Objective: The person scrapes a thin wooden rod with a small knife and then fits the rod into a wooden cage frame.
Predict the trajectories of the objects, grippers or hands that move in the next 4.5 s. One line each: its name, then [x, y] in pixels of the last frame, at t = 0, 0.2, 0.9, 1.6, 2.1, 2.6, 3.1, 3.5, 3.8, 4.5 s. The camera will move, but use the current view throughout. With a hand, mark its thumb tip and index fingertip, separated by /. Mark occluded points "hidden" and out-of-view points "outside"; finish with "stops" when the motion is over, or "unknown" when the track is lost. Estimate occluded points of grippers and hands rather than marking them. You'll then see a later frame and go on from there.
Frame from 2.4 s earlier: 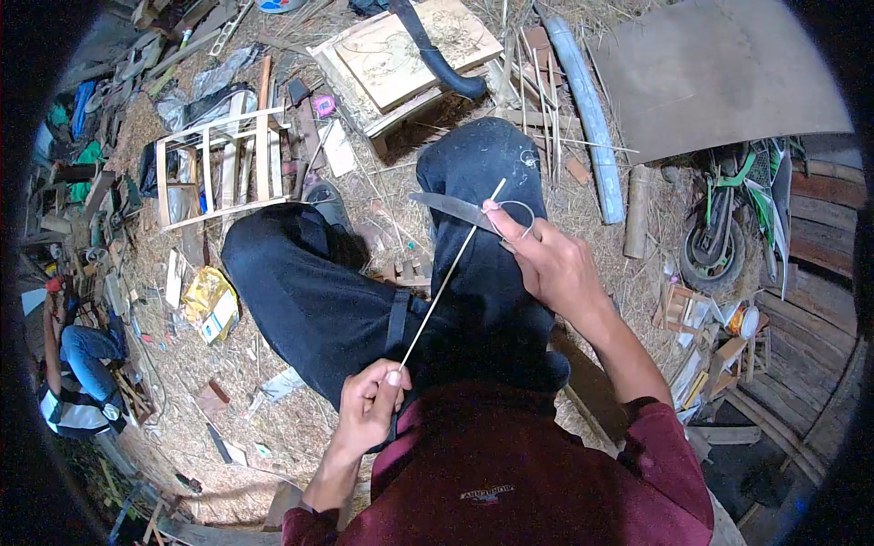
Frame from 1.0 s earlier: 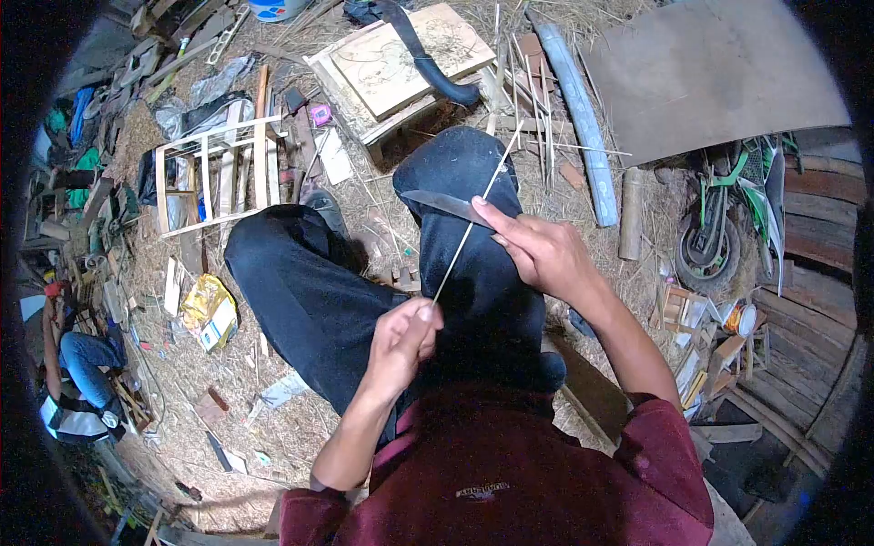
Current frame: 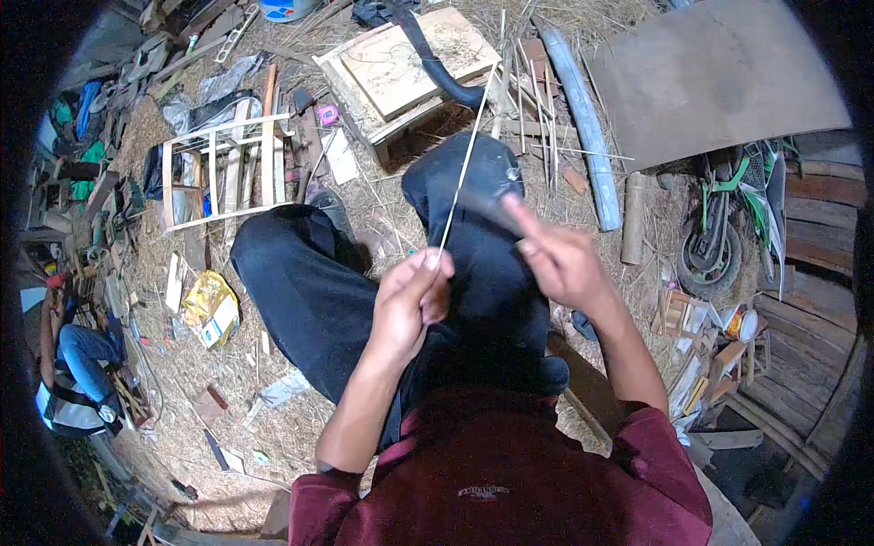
thin wooden rod: [466, 167] [485, 153] [478, 219] [447, 282] [488, 182] [490, 180] [475, 207] [448, 270] [466, 223] [503, 161]
small knife with black handle: [503, 216] [463, 231] [488, 203] [495, 192] [478, 219] [469, 215] [467, 215] [524, 169] [509, 184] [473, 219]
left hand: [431, 251]/[449, 273] [445, 232]/[462, 252] [436, 301]/[441, 308] [403, 360]/[410, 365] [444, 276]/[450, 271] [442, 271]/[446, 267] [424, 297]/[430, 293] [397, 354]/[402, 354] [415, 320]/[423, 327] [452, 226]/[462, 245]
right hand: [523, 247]/[519, 190] [509, 259]/[471, 222] [513, 233]/[494, 190] [518, 224]/[507, 181] [511, 252]/[488, 210] [503, 243]/[474, 206] [509, 246]/[477, 204] [535, 211]/[534, 163] [563, 205]/[561, 160] [507, 248]/[480, 210]

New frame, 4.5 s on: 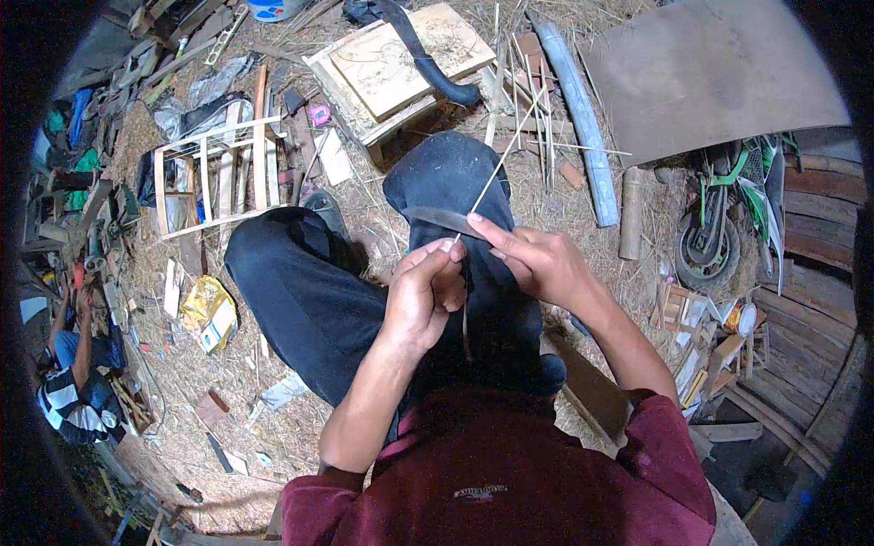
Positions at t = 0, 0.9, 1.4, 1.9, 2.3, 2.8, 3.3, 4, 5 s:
thin wooden rod: [497, 168] [458, 276] [454, 283] [467, 242] [466, 227] [460, 213] [455, 156] [461, 192] [476, 173]
small knife with black handle: [467, 227] [501, 206] [503, 205] [590, 175] [520, 141] [511, 127] [436, 233] [449, 218] [451, 226]
left hand: [445, 236]/[456, 255] [401, 353]/[405, 371] [398, 369]/[401, 385] [411, 338]/[411, 352] [423, 326]/[428, 334] [431, 311]/[448, 322] [431, 241]/[444, 260] [423, 289]/[436, 311] [430, 269]/[431, 267]
right hand: [503, 255]/[474, 219] [515, 242]/[509, 200] [523, 239]/[516, 197] [559, 199]/[568, 173] [481, 164]/[480, 151] [467, 151]/[471, 137] [479, 258]/[444, 225] [486, 244]/[455, 209] [498, 252]/[462, 217]

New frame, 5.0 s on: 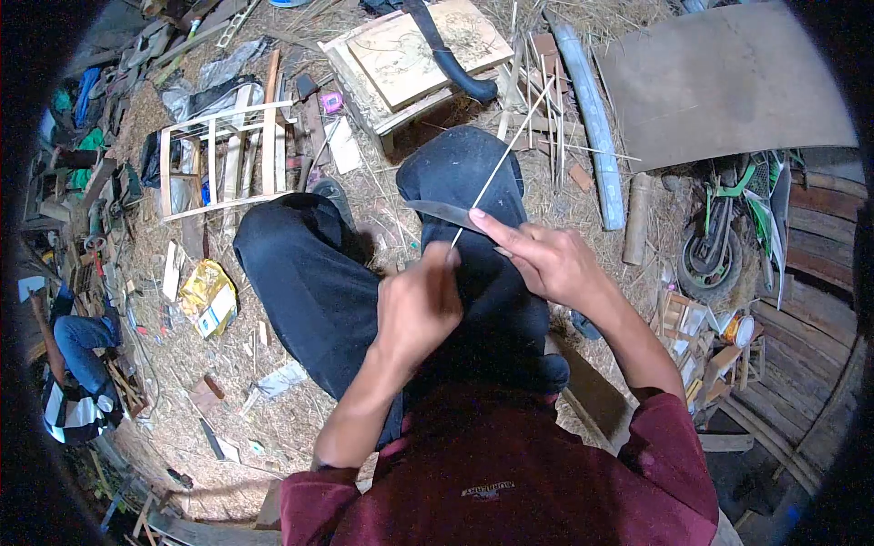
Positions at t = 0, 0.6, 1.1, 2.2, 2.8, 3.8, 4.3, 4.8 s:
thin wooden rod: [497, 168] [484, 202] [454, 252] [489, 150] [493, 155] [484, 153] [490, 159] [469, 235]
small knife with black handle: [468, 220] [483, 211] [509, 188] [470, 224] [470, 220] [485, 213] [492, 205] [500, 201]
left hand: [446, 262]/[447, 260] [416, 300]/[422, 289] [385, 342]/[392, 334] [461, 234]/[466, 245] [462, 240]/[475, 249] [464, 240]/[472, 247] [461, 264]/[470, 271] [427, 339]/[439, 347]
right hand: [514, 249]/[481, 212] [519, 242]/[492, 201] [532, 224]/[522, 179] [497, 209]/[512, 229] [500, 206]/[514, 225] [512, 199]/[522, 221] [520, 194]/[530, 218] [529, 195]/[538, 220]

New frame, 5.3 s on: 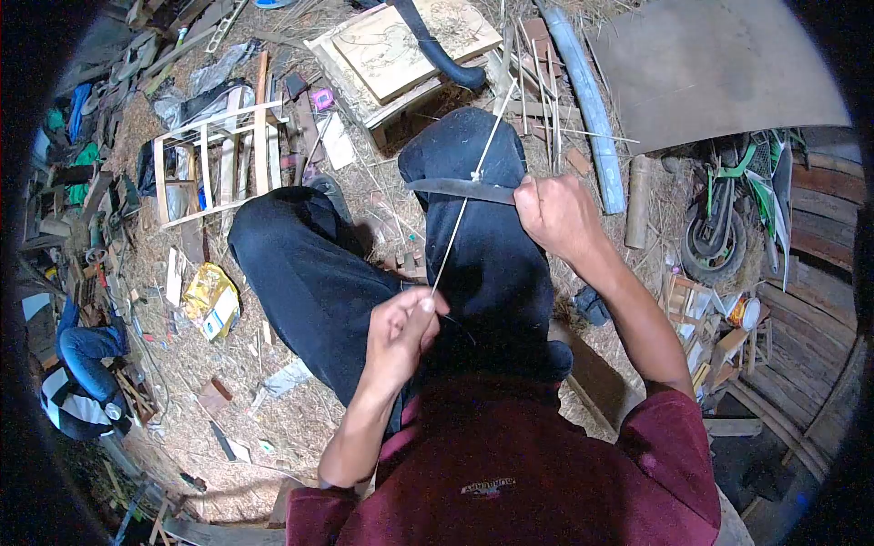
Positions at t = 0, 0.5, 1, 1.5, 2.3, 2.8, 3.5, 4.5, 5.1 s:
thin wooden rod: [470, 191] [437, 278] [424, 202] [424, 203] [425, 221] [447, 229] [435, 301] [455, 242] [451, 297]
small knife with black handle: [492, 194] [510, 174] [482, 78] [484, 65] [478, 201] [487, 204] [522, 175] [489, 209] [524, 172]
left hand: [432, 298]/[444, 310] [386, 380]/[399, 388] [381, 330]/[401, 344] [396, 273]/[426, 269] [425, 230]/[432, 244] [446, 253]/[450, 259] [420, 346]/[428, 351] [446, 253]/[464, 274] [436, 316]/[448, 337]
right hand: [520, 184]/[531, 204] [542, 167]/[550, 192] [441, 107]/[437, 124] [430, 97]/[441, 123] [505, 211]/[508, 197] [521, 208]/[520, 198] [540, 200]/[545, 194] [522, 217]/[526, 215] [539, 200]/[551, 199]

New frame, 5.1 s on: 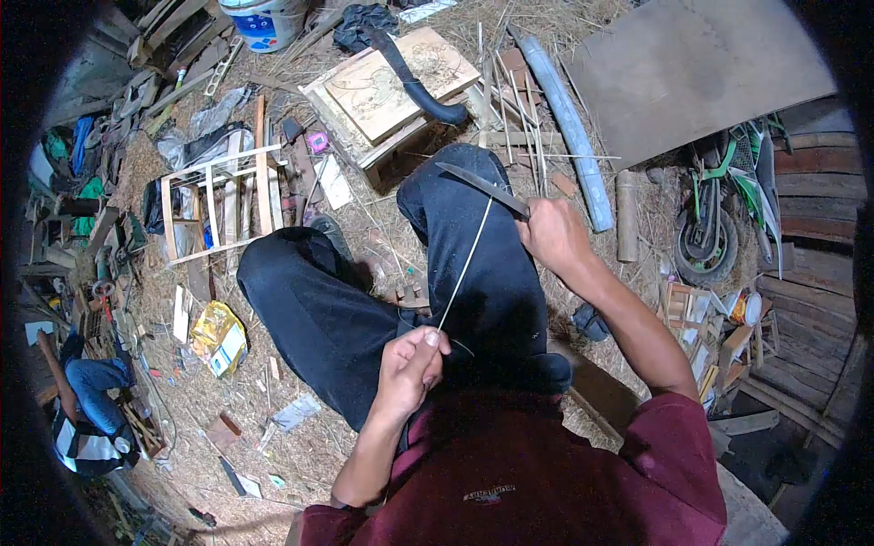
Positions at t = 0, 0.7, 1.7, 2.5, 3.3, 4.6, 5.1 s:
thin wooden rod: [445, 314] [426, 298] [434, 209] [447, 239] [437, 274] [445, 246] [433, 297]
small knife with black handle: [505, 198] [494, 130] [433, 227] [454, 211] [495, 148] [454, 228] [465, 224]
left hand: [433, 332]/[445, 351] [407, 314]/[432, 336] [427, 234]/[438, 255] [435, 283]/[443, 293] [426, 319]/[437, 321] [440, 260]/[452, 274] [426, 313]/[439, 325]
right hand: [521, 222]/[532, 220] [458, 155]/[452, 169] [478, 253]/[438, 221] [493, 240]/[458, 207] [464, 177]/[463, 188] [487, 251]/[459, 220] [492, 247]/[471, 211]

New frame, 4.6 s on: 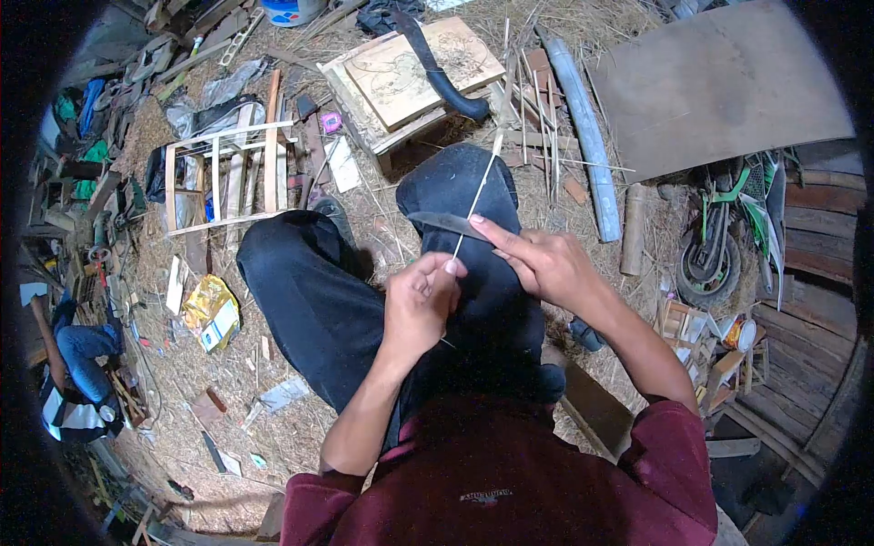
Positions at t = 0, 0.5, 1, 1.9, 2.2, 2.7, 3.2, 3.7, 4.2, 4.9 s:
thin wooden rod: [459, 246] [441, 297] [440, 276] [446, 278] [442, 244] [445, 269] [430, 286] [450, 266] [431, 301] [446, 260]
small knife with black handle: [470, 228] [482, 225] [468, 255] [518, 148] [476, 160] [467, 207] [498, 195] [463, 213] [494, 186] [462, 215]
left hand: [453, 260]/[463, 275] [432, 313]/[445, 327] [433, 287]/[445, 306] [437, 294]/[453, 301] [443, 245]/[454, 258] [441, 276]/[451, 290] [426, 284]/[444, 302] [444, 260]/[458, 283] [423, 304]/[441, 325] [449, 248]/[464, 266]
right hand: [501, 255]/[477, 221] [507, 252]/[491, 213] [506, 272]/[473, 240] [485, 172]/[480, 184] [497, 199]/[487, 152] [496, 240]/[473, 202] [514, 227]/[501, 179] [500, 245]/[471, 208] [514, 218]/[505, 168] [493, 246]/[469, 206]

